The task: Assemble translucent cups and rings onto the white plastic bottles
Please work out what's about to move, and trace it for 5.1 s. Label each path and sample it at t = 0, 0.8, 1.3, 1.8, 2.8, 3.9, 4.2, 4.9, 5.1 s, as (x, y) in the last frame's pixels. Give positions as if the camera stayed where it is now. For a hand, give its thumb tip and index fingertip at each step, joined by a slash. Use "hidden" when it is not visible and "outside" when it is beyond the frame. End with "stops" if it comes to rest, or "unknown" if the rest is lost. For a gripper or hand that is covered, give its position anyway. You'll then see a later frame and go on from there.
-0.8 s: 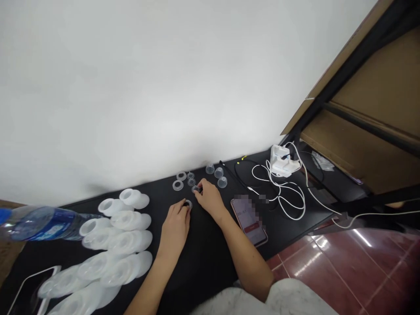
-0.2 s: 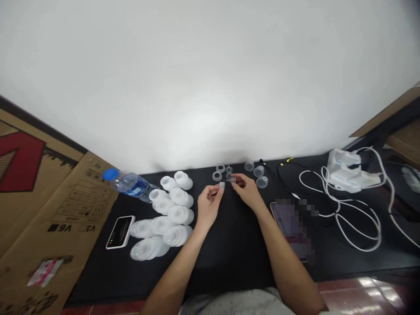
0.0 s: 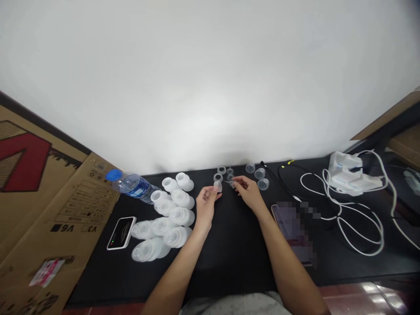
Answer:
translucent screw ring: (218, 186) (225, 188) (225, 186) (224, 189) (225, 189) (225, 188) (225, 186) stops
clear silicone nipple: (232, 184) (228, 188) (225, 186) (224, 189) (223, 190) (222, 188) stops
left hand: (217, 187)/(217, 190) (227, 191)/(221, 189) (229, 194)/(224, 190) (224, 190)/(220, 188) (222, 189)/(222, 190) (220, 188)/(220, 189) (222, 190)/(222, 189) (220, 189)/(220, 190) (219, 188)/(219, 190)
right hand: (233, 183)/(232, 181) (228, 188)/(226, 184) (228, 183)/(227, 180) (225, 185)/(227, 183) (223, 192)/(224, 185) (228, 190)/(232, 185) (223, 189)/(228, 181) stops

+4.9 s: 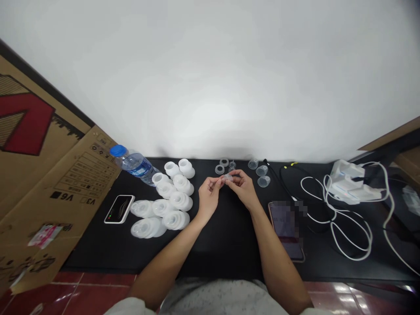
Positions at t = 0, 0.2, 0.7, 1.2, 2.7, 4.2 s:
translucent screw ring: (228, 178) (229, 177) (227, 176) (227, 176) (228, 178) (220, 185)
right hand: (225, 181)/(229, 175) (226, 180)/(229, 174) (224, 179)/(227, 167) (230, 173)/(227, 170) stops

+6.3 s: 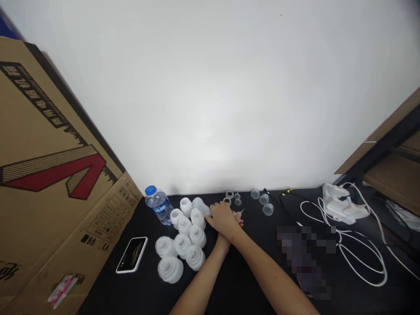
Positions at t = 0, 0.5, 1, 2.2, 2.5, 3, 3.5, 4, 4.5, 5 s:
white plastic bottle: (201, 207) (201, 208) (216, 194) (233, 201) (225, 208) (224, 208) stops
right hand: (207, 216)/(212, 213) (205, 215)/(213, 213) (220, 205)/(224, 204) (238, 208)/(239, 213) (238, 208)/(237, 215) (244, 203)/(243, 206) (242, 205)/(239, 205) (237, 214)/(236, 204) (237, 210)/(235, 206) (245, 200)/(237, 216)

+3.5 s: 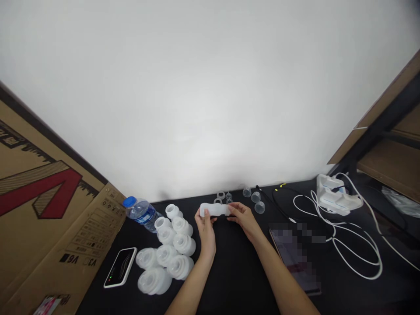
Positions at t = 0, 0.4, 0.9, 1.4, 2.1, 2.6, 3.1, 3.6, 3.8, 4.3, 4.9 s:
clear silicone nipple: (232, 210) (231, 210) (230, 211) (232, 213) (229, 212) (230, 212) (233, 211) (230, 212) (230, 212) (233, 207) (234, 201)
white plastic bottle: (213, 210) (212, 210) (211, 211) (211, 211) (210, 211) (211, 211) (213, 210) (211, 210) (212, 210) (214, 209) (234, 227)
right hand: (229, 206)/(228, 206) (224, 217)/(225, 205) (224, 212)/(223, 208) (232, 201)/(227, 218) (224, 219)/(222, 205) (222, 216)/(221, 206) (236, 200)/(230, 203) (224, 217)/(222, 206) (224, 213)/(223, 207) (226, 212)/(229, 200) (234, 203)/(226, 203)

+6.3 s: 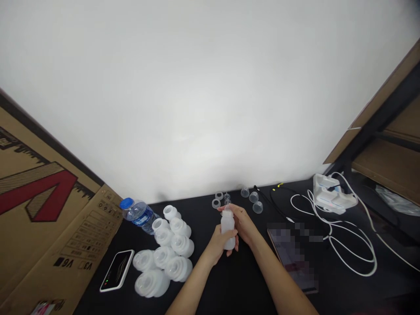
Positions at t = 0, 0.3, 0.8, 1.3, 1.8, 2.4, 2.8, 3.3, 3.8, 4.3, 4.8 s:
translucent screw ring: (227, 214) (230, 216) (226, 210) (227, 212) (222, 209) (209, 206) (212, 204) (228, 211) (227, 210) (223, 210) (224, 210)
clear silicone nipple: (227, 208) (230, 210) (225, 204) (226, 207) (221, 204) (207, 200) (211, 199) (230, 205) (228, 204) (223, 204) (224, 204)
white plastic bottle: (228, 233) (229, 233) (226, 228) (228, 228) (225, 227) (214, 221) (216, 218) (226, 227) stops
translucent cup cap: (258, 207) (258, 207) (258, 207) (258, 207) (258, 207) (254, 201) (234, 208) (235, 202) (228, 203) (224, 203) (224, 203)
left hand: (237, 229)/(235, 232) (242, 233)/(238, 237) (234, 221)/(232, 226) (235, 220)/(233, 226) (224, 216)/(231, 220) (211, 209)/(213, 211) (213, 210)/(214, 208) (227, 215)/(226, 212) (226, 215)/(223, 212) (221, 215)/(219, 212) (220, 217)/(219, 215)
right hand: (229, 204)/(221, 209) (229, 204)/(224, 211) (240, 198)/(234, 196) (228, 207)/(224, 209) (236, 199)/(231, 201) (250, 204)/(253, 195) (234, 210)/(232, 201) (237, 198)/(238, 199) (230, 203)/(230, 198) (220, 220)/(225, 195) (217, 231)/(224, 196)

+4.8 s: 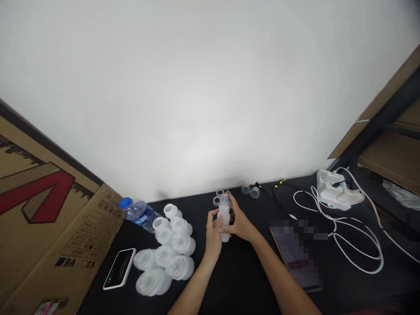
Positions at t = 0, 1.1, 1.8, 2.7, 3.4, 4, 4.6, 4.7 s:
translucent screw ring: (224, 208) (222, 209) (228, 205) (235, 201) (239, 193) (204, 220) (198, 229) (198, 229)
clear silicone nipple: (224, 202) (222, 203) (229, 199) (238, 196) (241, 190) (204, 216) (198, 225) (198, 225)
white plastic bottle: (224, 226) (222, 226) (225, 220) (229, 215) (231, 204) (203, 225) (200, 232) (200, 232)
translucent cup cap: (224, 201) (222, 202) (229, 199) (237, 196) (241, 190) (204, 216) (198, 225) (198, 225)
left hand: (221, 215)/(220, 213) (219, 213)/(218, 207) (227, 216)/(219, 208) (229, 217)/(231, 214) (243, 238)/(243, 243) (241, 235)/(246, 233) (243, 241)/(243, 244) (242, 244)/(241, 247)
right hand: (218, 229)/(225, 194) (217, 233)/(224, 195) (230, 203)/(233, 192) (230, 203)/(226, 201) (226, 206)/(228, 197) (196, 231)/(199, 226) (218, 207)/(216, 201) (220, 211)/(215, 203)

